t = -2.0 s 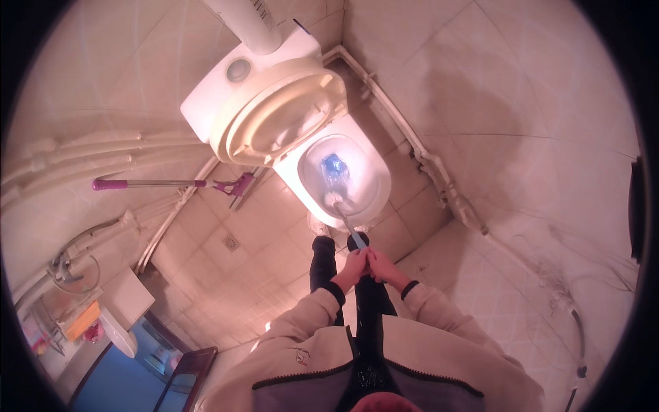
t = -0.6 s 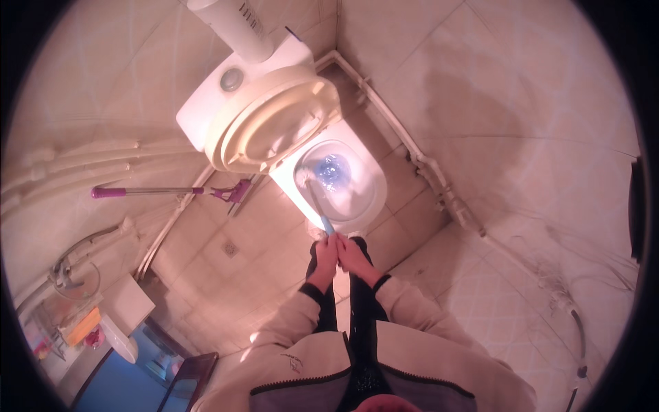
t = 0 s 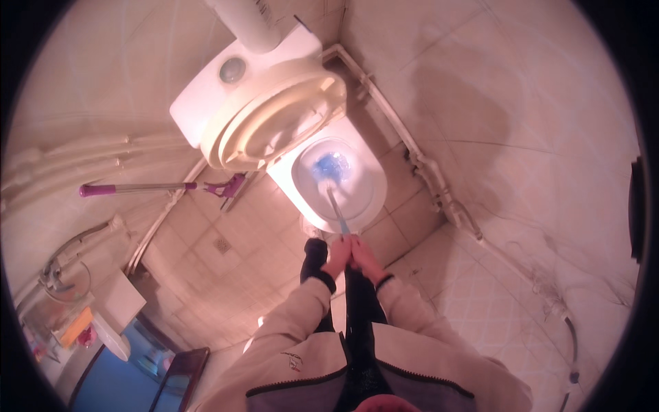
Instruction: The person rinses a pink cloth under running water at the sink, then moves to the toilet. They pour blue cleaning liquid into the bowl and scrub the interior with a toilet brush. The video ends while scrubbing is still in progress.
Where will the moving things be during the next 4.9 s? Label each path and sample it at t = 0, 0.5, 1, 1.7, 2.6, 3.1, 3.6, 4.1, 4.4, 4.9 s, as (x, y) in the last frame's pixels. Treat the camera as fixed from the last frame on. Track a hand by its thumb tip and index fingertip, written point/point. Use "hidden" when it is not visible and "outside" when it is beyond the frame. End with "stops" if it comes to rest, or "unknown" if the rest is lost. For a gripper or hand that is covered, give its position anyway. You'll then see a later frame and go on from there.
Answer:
toilet brush with white bristles and blue handle: (338, 213) (321, 193) (324, 193) (345, 197) (353, 226) (346, 209) (302, 215) (297, 211) (299, 210) (354, 233)
left hand: (349, 234)/(350, 239) (338, 219)/(341, 223) (344, 216)/(348, 220) (342, 202)/(348, 204) (374, 242)/(377, 241) (346, 204)/(351, 211) (308, 220)/(314, 225) (304, 226)/(310, 232) (306, 224)/(311, 230) (364, 244)/(369, 245)
right hand: (354, 233)/(346, 239) (341, 230)/(336, 222) (347, 226)/(344, 223) (355, 210)/(348, 210) (373, 248)/(371, 242) (362, 223)/(358, 229) (306, 246)/(302, 246) (298, 258)/(310, 233) (305, 262)/(317, 234) (366, 261)/(370, 252)

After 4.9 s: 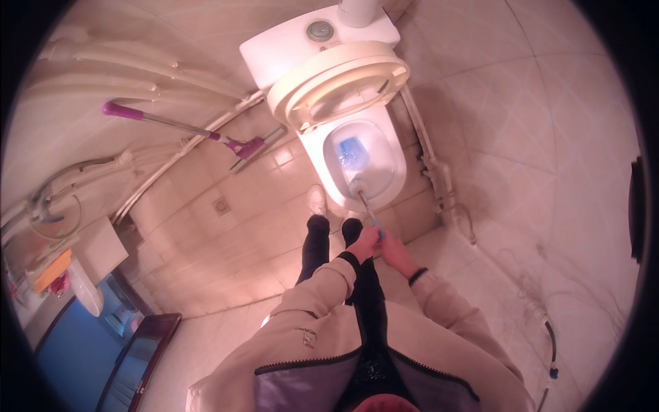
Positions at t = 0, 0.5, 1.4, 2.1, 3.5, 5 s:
toilet brush with white bristles and blue handle: (370, 212) (374, 163) (375, 169) (361, 170) (363, 211) (347, 204)
left hand: (376, 225)/(380, 227) (378, 174)/(376, 173) (385, 185)/(383, 184) (361, 185)/(365, 190) (385, 228)/(388, 232) (364, 229)/(366, 234)
right hand: (378, 240)/(381, 233) (384, 186)/(380, 186) (386, 190)/(379, 192) (366, 182)/(362, 187) (388, 233)/(383, 230) (370, 239)/(368, 225)

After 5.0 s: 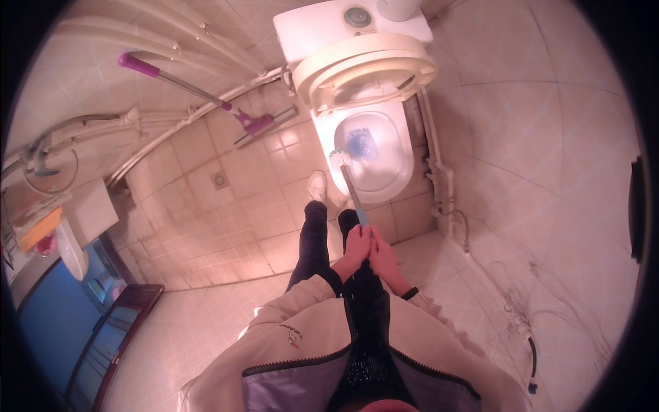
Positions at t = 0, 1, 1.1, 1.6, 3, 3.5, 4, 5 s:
toilet brush with white bristles and blue handle: (353, 193) (352, 182) (355, 197) (359, 204) (356, 195) (401, 213) (407, 212) (379, 231)
left hand: (366, 220)/(367, 225) (366, 222)/(370, 226) (369, 228)/(373, 233) (372, 235)/(375, 241) (365, 220)/(362, 222) (406, 239)/(404, 241) (411, 241)/(407, 242) (383, 257)/(378, 248)
right hand: (371, 231)/(371, 217) (372, 234)/(372, 220) (375, 241)/(375, 227) (377, 248)/(377, 235) (371, 231)/(362, 226) (409, 245)/(401, 245) (413, 251)/(408, 245) (381, 267)/(380, 257)

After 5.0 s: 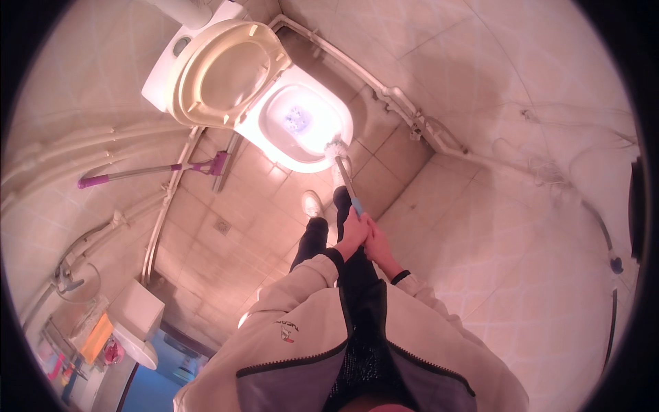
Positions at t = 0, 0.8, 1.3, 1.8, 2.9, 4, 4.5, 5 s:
toilet brush with white bristles and blue handle: (348, 184) (353, 173) (353, 159) (354, 143) (345, 196) (314, 203) (305, 196) (305, 192)
left hand: (366, 206)/(359, 201) (364, 199)/(357, 194) (366, 187)/(358, 184) (366, 180)/(358, 177) (359, 222)/(351, 218) (342, 225)/(334, 223) (334, 215)/(326, 215) (334, 208)/(327, 209)
right hand: (368, 217)/(365, 208) (367, 206)/(362, 198) (367, 197)/(359, 193) (367, 190)/(358, 184) (360, 232)/(352, 227) (342, 238)/(334, 231) (335, 228)/(328, 222) (334, 218)/(327, 214)

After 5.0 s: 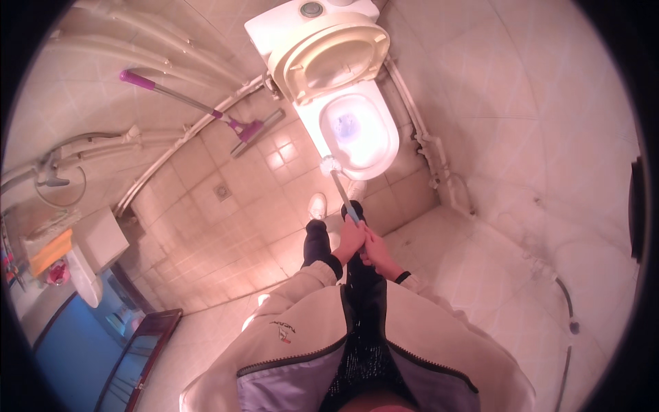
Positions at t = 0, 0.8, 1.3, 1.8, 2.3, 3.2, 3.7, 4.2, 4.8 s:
toilet brush with white bristles and blue handle: (343, 193) (335, 155) (324, 142) (325, 143) (360, 170) (349, 165) (361, 132) (354, 157) (378, 187)
left hand: (361, 217)/(353, 216) (354, 172)/(346, 172) (347, 166)/(338, 165) (348, 164)/(340, 166) (372, 184)/(364, 181) (363, 181)/(369, 185) (372, 144)/(378, 146) (364, 174)/(365, 179) (386, 205)/(383, 211)
right hand: (363, 226)/(355, 220) (357, 182)/(350, 178) (352, 173)/(345, 168) (354, 176)/(345, 171) (375, 189)/(368, 186) (366, 184)/(360, 182) (376, 150)/(371, 151) (367, 173)/(359, 176) (390, 209)/(382, 209)

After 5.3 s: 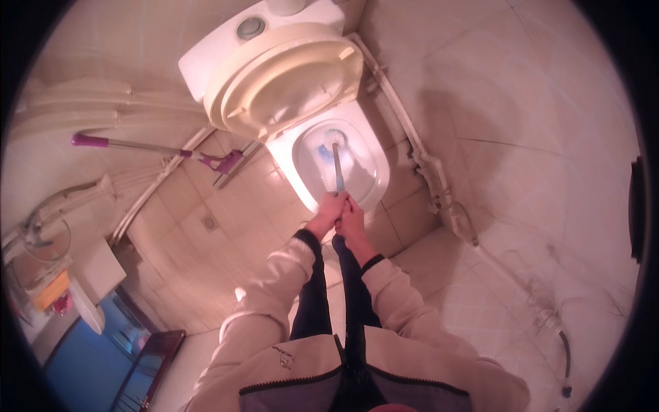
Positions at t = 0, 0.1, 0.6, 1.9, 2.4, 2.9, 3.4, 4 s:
toilet brush with white bristles and blue handle: (338, 171) (333, 169) (356, 167) (338, 195) (338, 194) (343, 191) (360, 233) (352, 191)
left hand: (342, 189)/(345, 197) (336, 193)/(340, 199) (361, 193)/(360, 196) (359, 214)/(361, 219) (359, 211)/(361, 219) (356, 208)/(359, 212) (367, 255)/(365, 254) (361, 215)/(357, 213)
right hand: (343, 196)/(336, 192) (338, 203)/(333, 196) (363, 201)/(358, 192) (358, 216)/(356, 214) (360, 217)/(357, 212) (355, 212)/(356, 209) (370, 259)/(361, 261) (362, 218)/(354, 217)

